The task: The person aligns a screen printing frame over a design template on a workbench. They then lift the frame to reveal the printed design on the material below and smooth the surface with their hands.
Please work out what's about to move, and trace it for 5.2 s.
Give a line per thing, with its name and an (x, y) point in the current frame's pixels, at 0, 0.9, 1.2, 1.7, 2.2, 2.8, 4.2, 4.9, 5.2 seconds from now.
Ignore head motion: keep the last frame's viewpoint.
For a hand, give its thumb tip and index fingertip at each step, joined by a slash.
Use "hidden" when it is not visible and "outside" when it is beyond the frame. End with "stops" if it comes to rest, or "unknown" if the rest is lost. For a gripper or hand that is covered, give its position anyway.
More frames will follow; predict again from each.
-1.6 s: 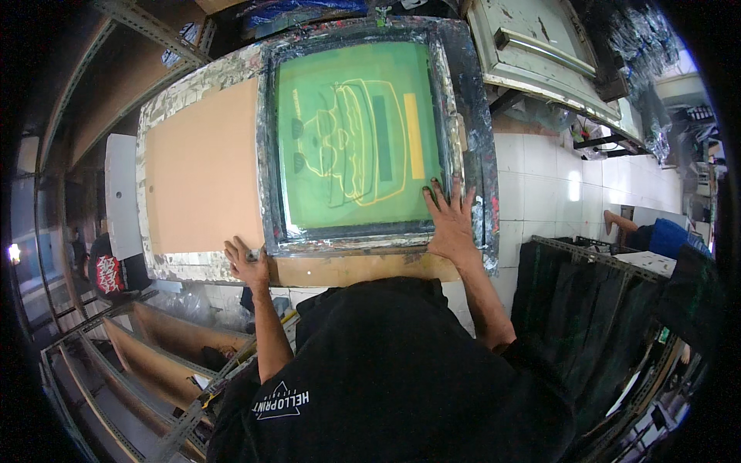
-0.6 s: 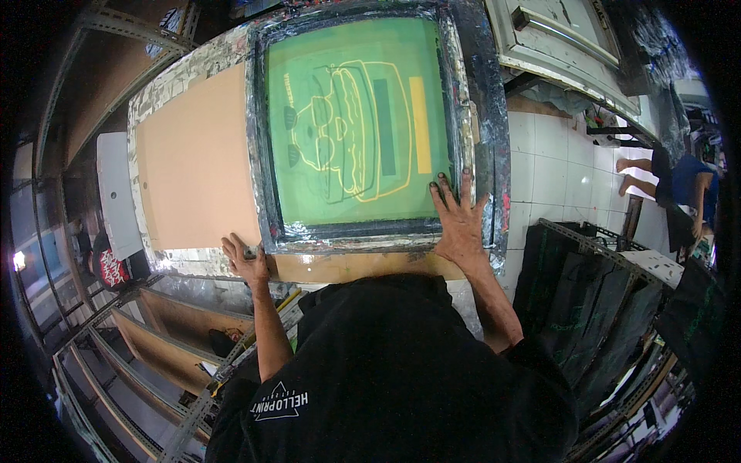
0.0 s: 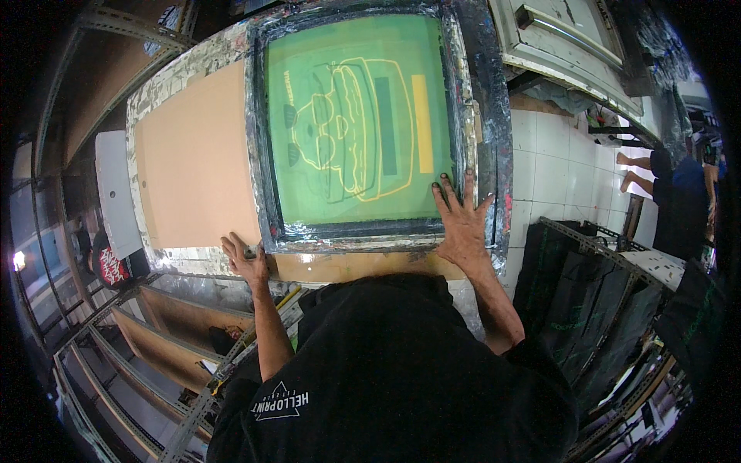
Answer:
right hand: (442, 244)/(438, 188) (440, 242)/(438, 187) (436, 244)/(438, 188) (439, 241)/(437, 189) (446, 238)/(438, 188) (439, 214)/(443, 170) (438, 130)/(432, 87) stops

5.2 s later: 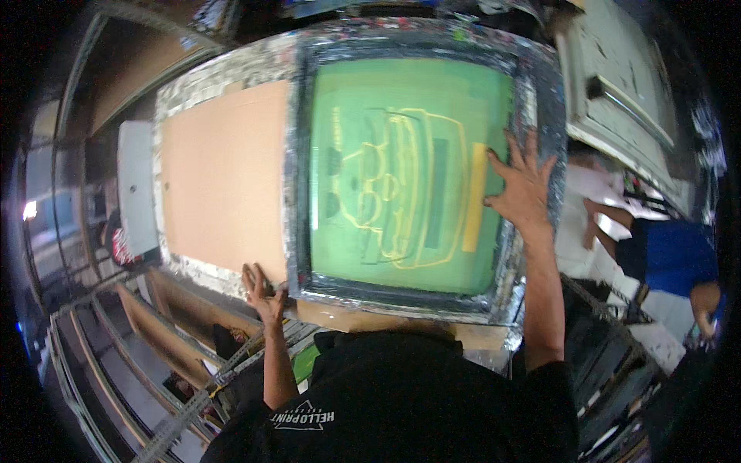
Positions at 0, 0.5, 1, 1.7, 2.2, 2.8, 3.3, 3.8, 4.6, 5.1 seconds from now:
green mesh screen printing frame: (405, 176) (400, 176) (408, 170) (403, 159) (408, 158) (403, 162) (402, 162) (406, 160) (401, 160) (400, 163)
left hand: (285, 284)/(255, 265) (249, 161)/(233, 143) (271, 111)/(267, 84) (258, 114)/(256, 87) stops
right hand: (490, 202)/(490, 154) (491, 204)/(493, 155) (489, 205)/(493, 167) (486, 208)/(490, 179) (493, 224)/(499, 191) (463, 291)/(489, 264) (483, 297)/(488, 267) (483, 244)/(497, 219) (471, 195)/(482, 171) (474, 220)/(479, 203)

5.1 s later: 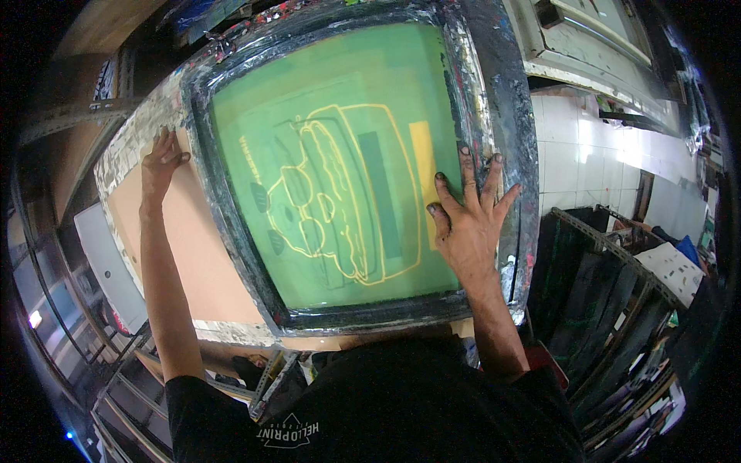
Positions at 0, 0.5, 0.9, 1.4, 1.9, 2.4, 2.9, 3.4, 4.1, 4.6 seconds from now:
right hand: (438, 209)/(440, 187) (440, 215)/(438, 196) (436, 215)/(436, 193) (442, 220)/(447, 193) (455, 224)/(493, 191) (452, 222)/(496, 187) (458, 243)/(496, 200) (454, 244)/(505, 204) stops

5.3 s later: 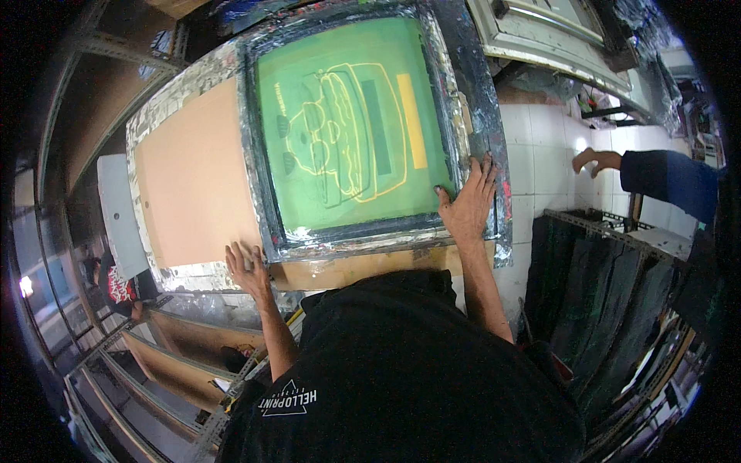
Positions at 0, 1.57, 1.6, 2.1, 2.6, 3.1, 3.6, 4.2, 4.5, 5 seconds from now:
left hand: (255, 246)/(234, 240) (274, 246)/(246, 238) (274, 246)/(246, 238) unknown
right hand: (442, 189)/(476, 159) (447, 185)/(483, 154) (447, 185)/(483, 155) (446, 186)/(481, 155) (447, 186)/(482, 155) (446, 186)/(480, 155) (447, 186)/(482, 155) (456, 184)/(482, 157) stops

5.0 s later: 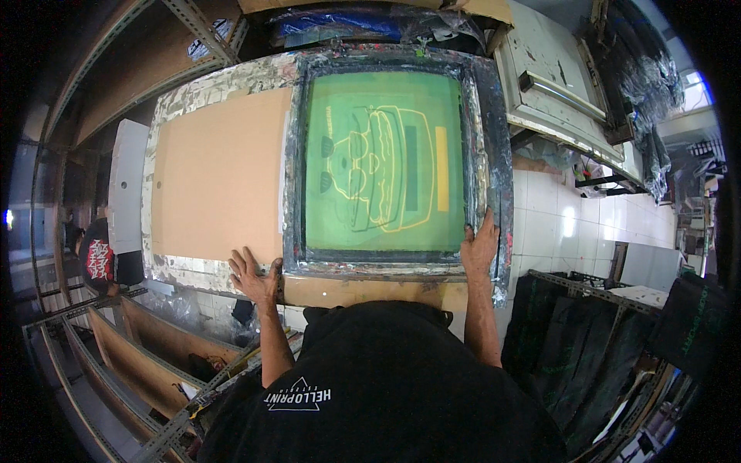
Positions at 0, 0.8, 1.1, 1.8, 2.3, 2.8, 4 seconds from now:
right hand: (470, 231)/(490, 209) (469, 232)/(491, 209) (469, 233)/(490, 205) (470, 234)/(487, 203) (473, 233)/(489, 203) (446, 223)/(486, 190) (442, 218)/(463, 162)

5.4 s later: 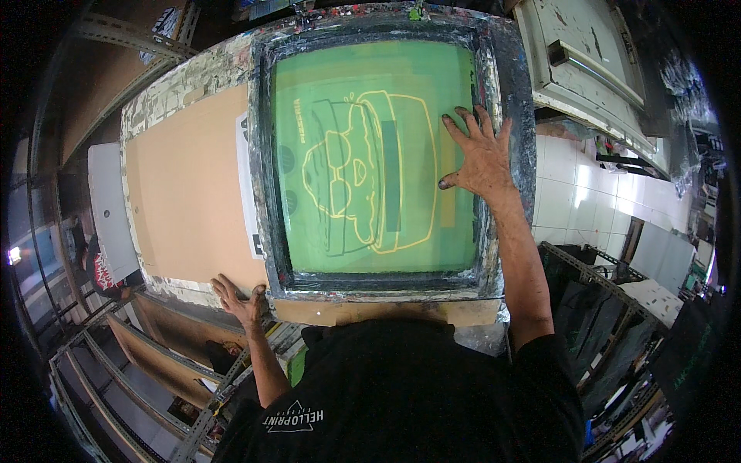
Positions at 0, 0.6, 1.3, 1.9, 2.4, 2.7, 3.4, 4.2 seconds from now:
right hand: (448, 186)/(449, 120) (448, 185)/(450, 121) (448, 186)/(448, 120) (446, 183)/(447, 119) (448, 185)/(446, 118) (448, 187)/(449, 123) (450, 227)/(460, 170) (478, 218)/(479, 182)

